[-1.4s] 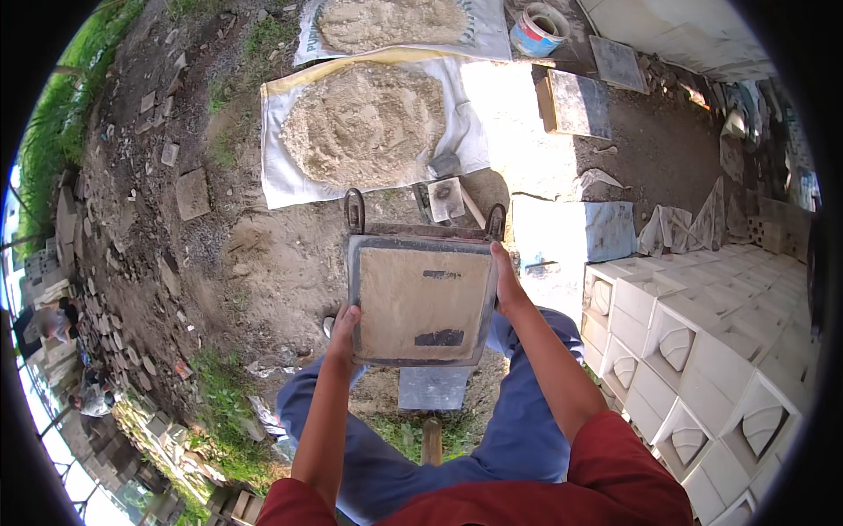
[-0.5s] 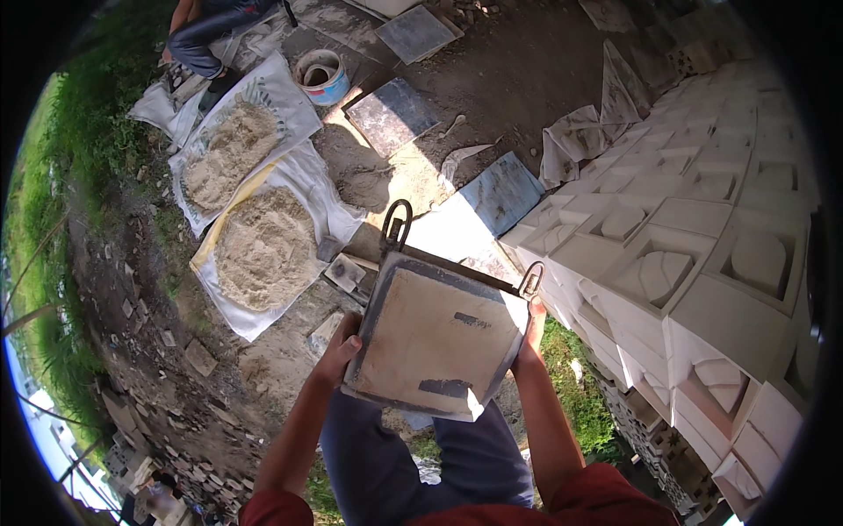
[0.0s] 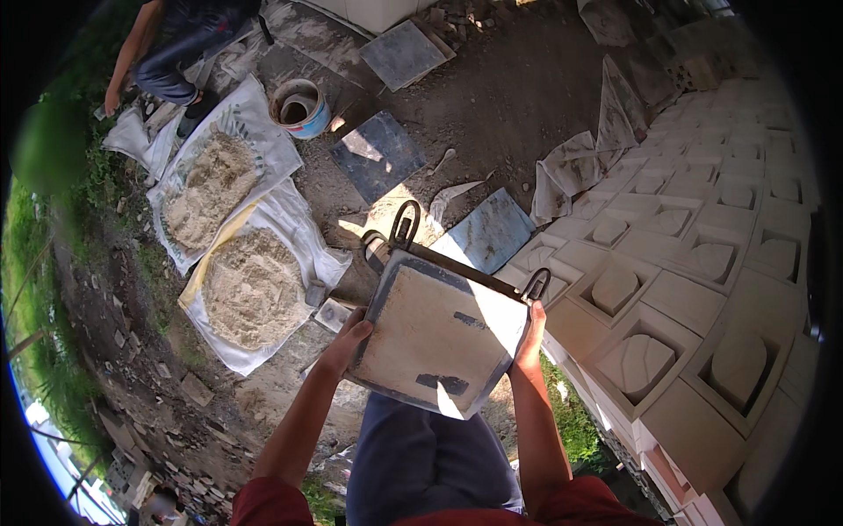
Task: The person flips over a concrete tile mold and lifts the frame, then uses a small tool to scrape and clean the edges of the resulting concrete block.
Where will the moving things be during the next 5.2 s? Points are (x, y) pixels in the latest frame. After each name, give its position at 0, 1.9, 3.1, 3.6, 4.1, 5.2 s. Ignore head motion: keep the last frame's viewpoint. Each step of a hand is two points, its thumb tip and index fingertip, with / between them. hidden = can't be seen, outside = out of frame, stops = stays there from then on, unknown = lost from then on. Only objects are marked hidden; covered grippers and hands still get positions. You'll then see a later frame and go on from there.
square metal block mold with loop handles: (439, 331) (485, 148) (490, 146) (471, 134) stops
left hand: (371, 319)/(376, 309) (450, 134)/(449, 149) (458, 141)/(439, 139) (356, 179)/(345, 186) (361, 184)/(357, 184) (360, 187)/(357, 187)
right hand: (540, 299)/(513, 288) (526, 133)/(509, 139) (523, 138)/(523, 145) (399, 147)/(415, 135) (394, 145)/(408, 129) (401, 157)/(421, 144)

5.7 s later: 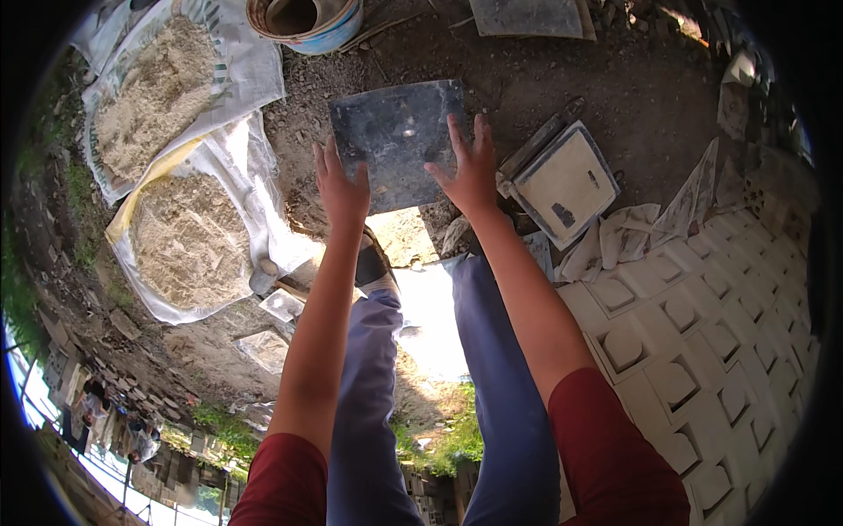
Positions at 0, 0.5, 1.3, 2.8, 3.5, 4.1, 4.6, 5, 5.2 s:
square metal block mold with loop handles: (562, 183) (562, 183) (556, 184) (552, 194) (572, 219) (523, 268) (482, 274) (422, 308) (402, 317)
left hand: (361, 164)/(336, 138) (382, 176)/(372, 144) (551, 132)/(519, 134) (513, 127)/(515, 144) (550, 153)/(528, 162) (458, 228)/(424, 198) (400, 301)/(358, 188) (296, 245)/(327, 229) (270, 269)/(319, 259)
right hand: (428, 165)/(455, 116) (432, 183)/(435, 131) (600, 193)/(578, 186) (587, 220)/(583, 209) (619, 239)/(587, 221) (598, 246)/(558, 221) (537, 251)/(496, 248) (507, 292)/(474, 276) (495, 307)/(462, 295)

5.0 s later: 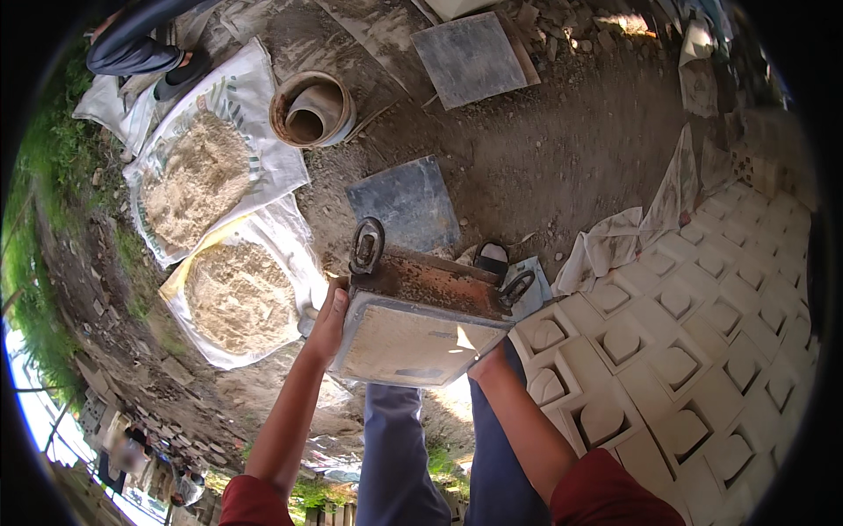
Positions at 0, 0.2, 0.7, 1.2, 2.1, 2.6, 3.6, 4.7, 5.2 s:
square metal block mold with loop handles: (421, 322) (411, 332) (421, 309) (431, 206) (410, 266) (502, 253) (505, 205) (530, 203) (530, 203)
left hand: (338, 289)/(356, 279) (321, 307)/(353, 299) (328, 291)/(356, 282) (352, 160)/(386, 163) (333, 228)/(365, 227) (457, 188)/(479, 204) (477, 161)/(491, 174) (450, 219)/(438, 209) (381, 246)/(349, 242)
right hand: (488, 308)/(462, 300) (484, 321)/(458, 316) (500, 292)/(474, 284) (504, 193)/(476, 183) (481, 230)/(447, 233) (565, 244)/(536, 235) (563, 197)/(538, 194) (563, 212)/(563, 207) (448, 246)/(460, 226)

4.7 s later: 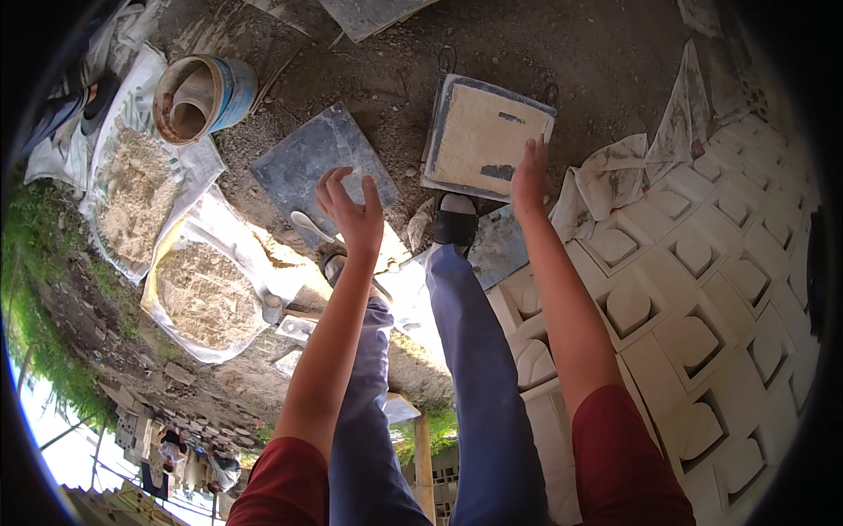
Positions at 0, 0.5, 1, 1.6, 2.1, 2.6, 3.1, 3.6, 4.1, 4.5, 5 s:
square metal block mold with loop handles: (489, 138) (489, 138) (489, 138) (462, 145) (457, 143) (452, 149) (465, 169) (451, 182) (461, 184) (463, 180) (461, 207)
left hand: (363, 179)/(345, 171) (305, 224)/(271, 228) (281, 236)/(269, 228) (414, 82)/(405, 93) (406, 79)/(432, 95) (393, 87)/(425, 101) (391, 117)/(419, 119) (405, 116)/(418, 142) (428, 131)/(423, 167) (427, 126)/(438, 169) (438, 139)/(459, 168)
right hand: (525, 142)/(528, 136) (372, 212)/(385, 183) (417, 195)/(434, 170) (545, 116)/(526, 123) (535, 103)/(504, 111) (548, 117)/(516, 113) (546, 148)/(519, 140) (519, 156)/(501, 154) (516, 173)/(486, 195) (513, 173)/(488, 194) (516, 189)/(494, 191)

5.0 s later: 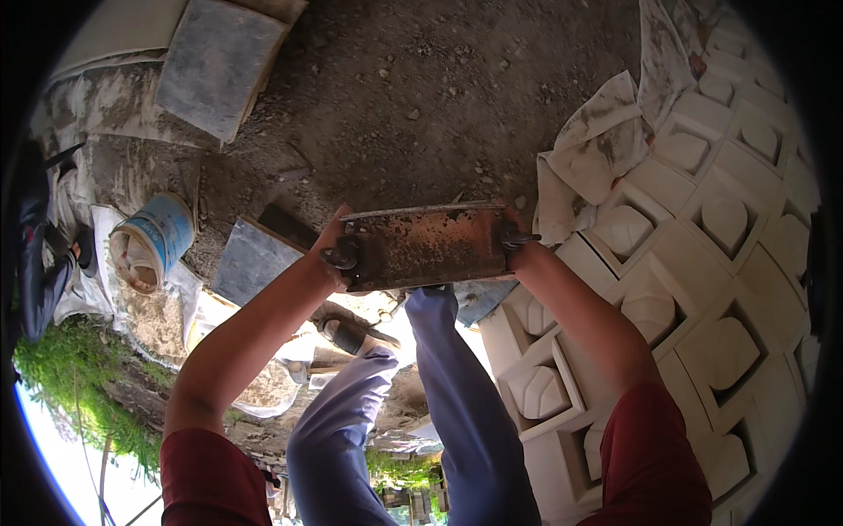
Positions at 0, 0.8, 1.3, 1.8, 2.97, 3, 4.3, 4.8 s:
square metal block mold with loop handles: (427, 246) (291, 310) (252, 323) (264, 310) (266, 303) stops
left hand: (359, 197)/(397, 217) (247, 382)/(226, 301) (254, 374)/(244, 328) (253, 354)/(244, 319) (260, 342)/(249, 311) (259, 342)/(246, 312) (232, 321)/(244, 302) (228, 320)/(243, 301)
right hand: (487, 201)/(461, 213) (398, 296)/(388, 212) (280, 313)/(266, 240) (297, 280)/(289, 237) (284, 260)/(285, 249) (281, 262)/(280, 249) (275, 250)/(300, 253) (278, 245)/(309, 245)

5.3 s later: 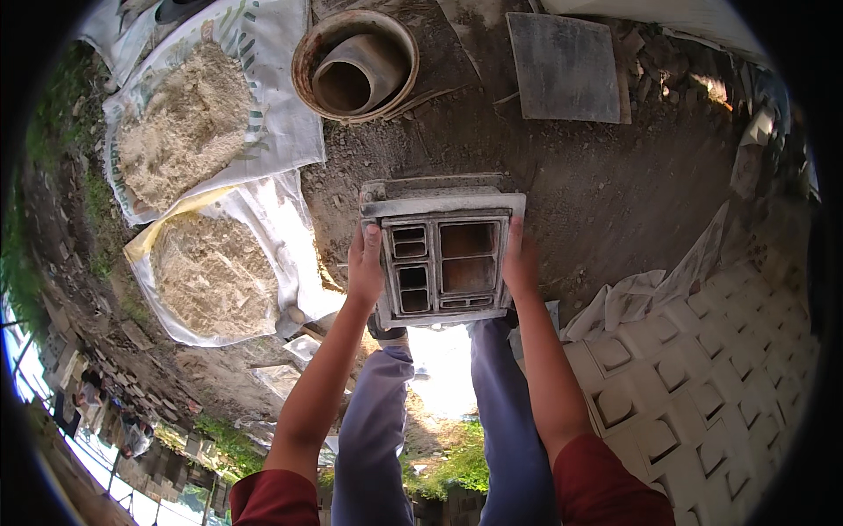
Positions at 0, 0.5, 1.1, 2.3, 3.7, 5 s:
square metal block mold with loop handles: (441, 258) (438, 253) (437, 235) (446, 258) (428, 215) (462, 251)
left hand: (370, 223)/(379, 217) (361, 223)/(368, 207) (378, 266)/(378, 251) (382, 282)/(376, 241) (373, 273)/(381, 259) (394, 271)/(404, 275)
right hand: (514, 218)/(503, 243) (510, 212)/(497, 232) (507, 265)/(501, 248) (519, 261)/(499, 282) (508, 254)/(495, 264) (411, 198)/(438, 173)

